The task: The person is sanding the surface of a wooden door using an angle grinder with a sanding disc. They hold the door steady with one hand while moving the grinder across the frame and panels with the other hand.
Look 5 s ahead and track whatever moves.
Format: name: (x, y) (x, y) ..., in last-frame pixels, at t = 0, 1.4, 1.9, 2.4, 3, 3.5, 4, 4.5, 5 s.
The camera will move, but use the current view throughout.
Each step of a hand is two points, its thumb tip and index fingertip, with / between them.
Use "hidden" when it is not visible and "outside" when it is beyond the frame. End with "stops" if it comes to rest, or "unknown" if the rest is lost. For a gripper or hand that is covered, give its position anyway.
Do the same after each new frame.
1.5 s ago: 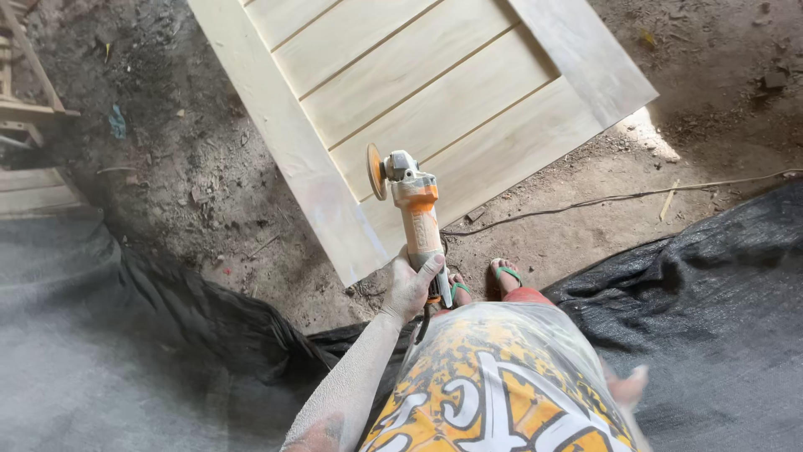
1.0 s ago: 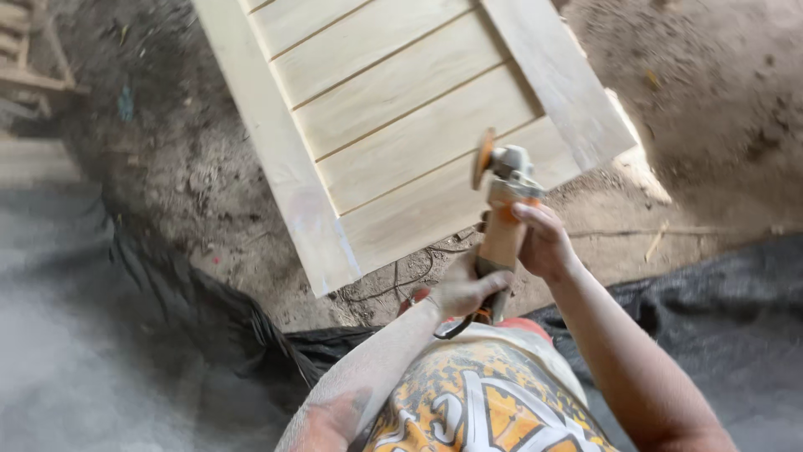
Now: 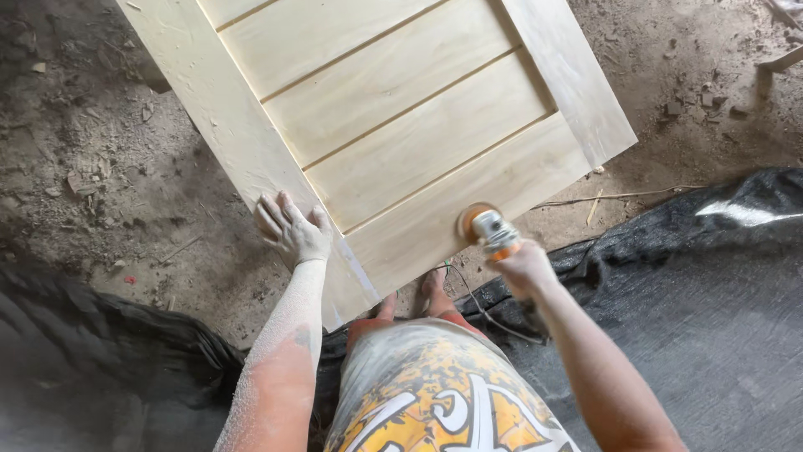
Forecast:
orange and grey angle grinder with sanding disc: (507, 255) (445, 280) (488, 270) (460, 270) (466, 251) (487, 229) (426, 269) (552, 180) (632, 140)
left hand: (316, 212)/(279, 195) (309, 212)/(272, 195) (312, 213)/(277, 193) (300, 216)/(281, 194) (302, 216)/(279, 194) (300, 213)/(278, 191) (302, 212)/(278, 191) (308, 213)/(280, 191) (310, 213)/(283, 189)
right hand: (488, 267)/(498, 260) (429, 295)/(440, 283) (472, 285)/(483, 272) (443, 286)/(455, 278) (450, 271)/(460, 256) (464, 237)/(478, 225) (415, 292)/(423, 279) (531, 191)/(545, 183) (612, 140)/(627, 134)

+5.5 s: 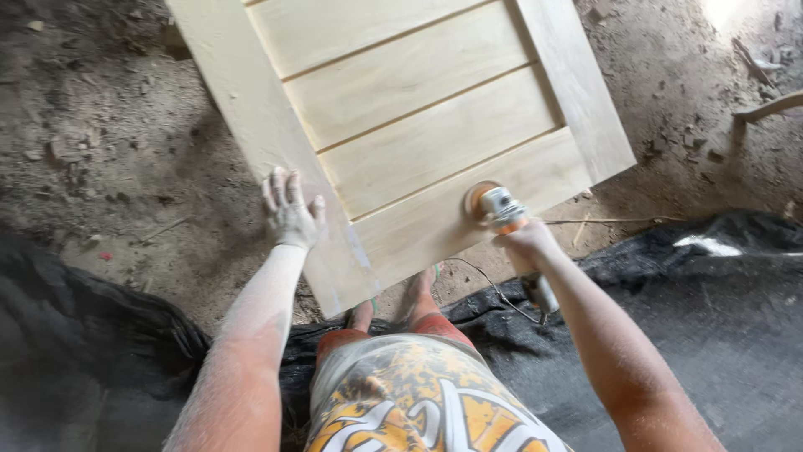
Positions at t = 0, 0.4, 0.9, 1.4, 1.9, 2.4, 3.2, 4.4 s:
orange and grey angle grinder with sanding disc: (516, 234) (398, 289) (537, 224) (629, 180) (532, 240) (471, 273) (641, 170) (485, 268)
right hand: (496, 245)/(505, 237) (396, 312)/(399, 292) (516, 233)/(527, 222) (609, 178)/(620, 177) (514, 251)/(526, 241) (459, 290)/(464, 277) (624, 166)/(634, 164) (467, 286)/(475, 275)

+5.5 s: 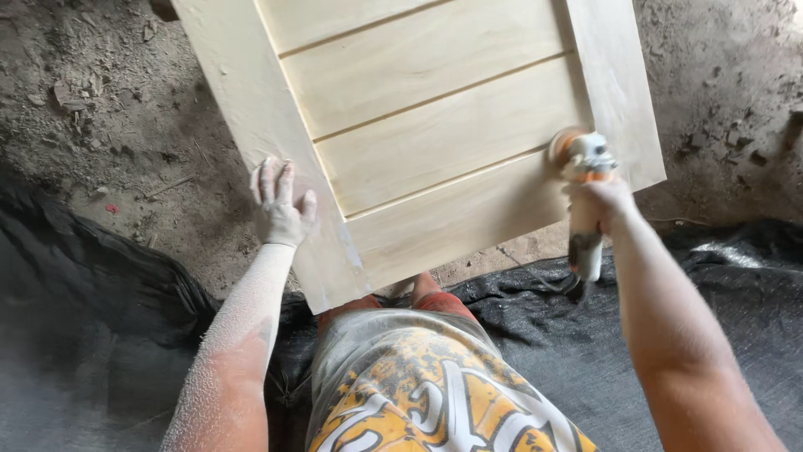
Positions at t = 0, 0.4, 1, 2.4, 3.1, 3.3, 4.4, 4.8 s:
orange and grey angle grinder with sanding disc: (587, 192) (431, 249) (393, 263) (381, 269) (378, 303) (388, 290) (329, 314) (387, 325)
left hand: (310, 190)/(289, 165) (283, 182)/(291, 169) (256, 210)/(250, 138) (256, 215)/(247, 141) (253, 216)/(246, 141) (259, 212)/(251, 138) stops
right hand: (566, 193)/(582, 180) (410, 262)/(423, 251) (370, 275)/(385, 262) (358, 270)/(371, 265) (356, 307)/(371, 295) (362, 293)/(377, 284) (305, 334)/(324, 315) (365, 336)/(377, 323)

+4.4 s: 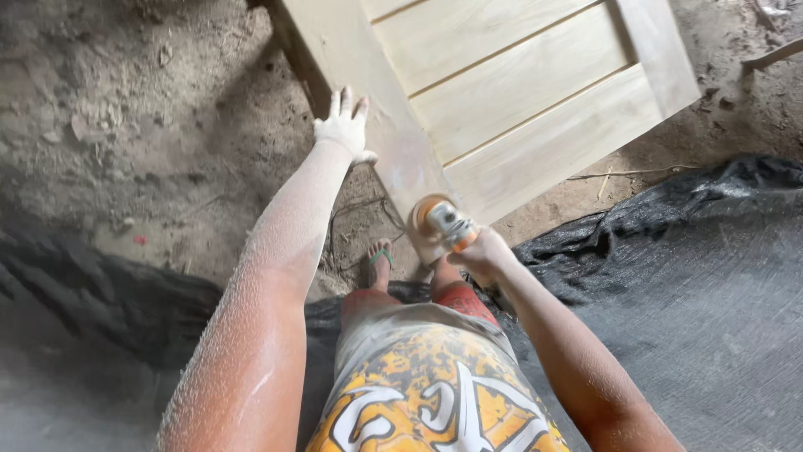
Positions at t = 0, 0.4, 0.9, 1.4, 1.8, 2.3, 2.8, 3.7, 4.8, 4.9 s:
orange and grey angle grinder with sanding disc: (465, 241) (513, 246) (627, 178) (692, 99) (586, 154) (396, 225) (380, 168) (333, 47) (375, 181) (384, 187)
left hand: (377, 164)/(364, 96) (378, 159)/(366, 92) (426, 217)/(412, 166) (449, 239)/(425, 194) (419, 218)/(409, 199) (264, 295)/(259, 298) (184, 224)/(187, 227) outside outside outside
right hand: (449, 262)/(456, 247) (496, 260)/(500, 249) (610, 181)/(620, 176) (675, 90)/(679, 82) (568, 166)/(576, 161) (378, 242)/(385, 231) (364, 166)/(369, 149) (314, 24)/(341, 39) (365, 161)/(375, 183) (375, 166)/(381, 191)

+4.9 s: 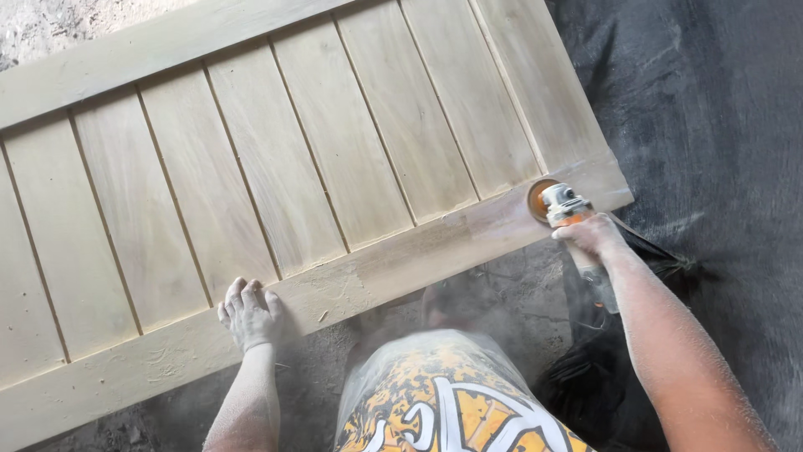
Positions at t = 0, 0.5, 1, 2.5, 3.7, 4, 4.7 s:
orange and grey angle grinder with sanding disc: (576, 231) (582, 219) (472, 250) (601, 196) (477, 251) (530, 227) (595, 206)
right hand: (557, 237)/(572, 233) (561, 222)/(574, 214) (455, 263)/(468, 249) (579, 197)/(591, 192) (462, 265)/(477, 255) (511, 239)/(525, 230) (576, 209)/(590, 203)

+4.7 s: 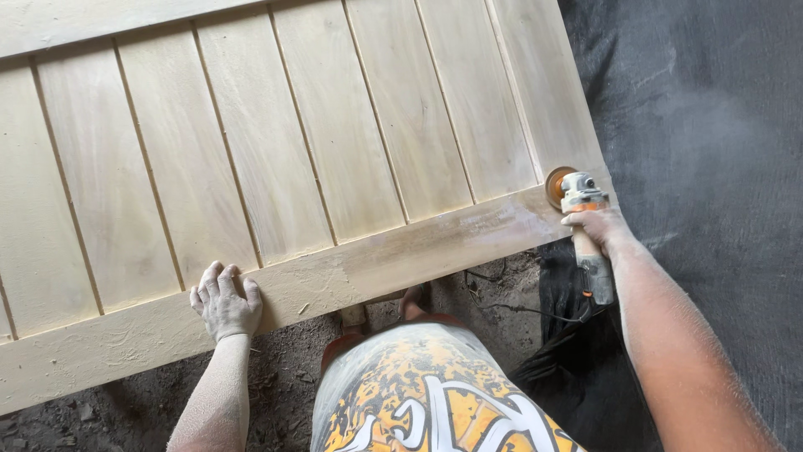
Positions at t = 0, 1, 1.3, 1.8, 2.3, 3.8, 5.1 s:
orange and grey angle grinder with sanding disc: (586, 222) (497, 282) (421, 296) (489, 282) (569, 247) (513, 257) (379, 270)
left hand: (248, 279)/(232, 266) (245, 282)/(228, 267) (243, 283)/(228, 267) (246, 283)/(233, 270) (246, 281)/(235, 268) (245, 283)/(230, 268) (225, 287)/(226, 277)
right hand: (567, 223)/(581, 218) (477, 286)/(491, 278) (404, 314)/(423, 293) (473, 299)/(488, 285) (551, 254)/(563, 245) (489, 265)/(504, 252) (363, 290)/(378, 267)

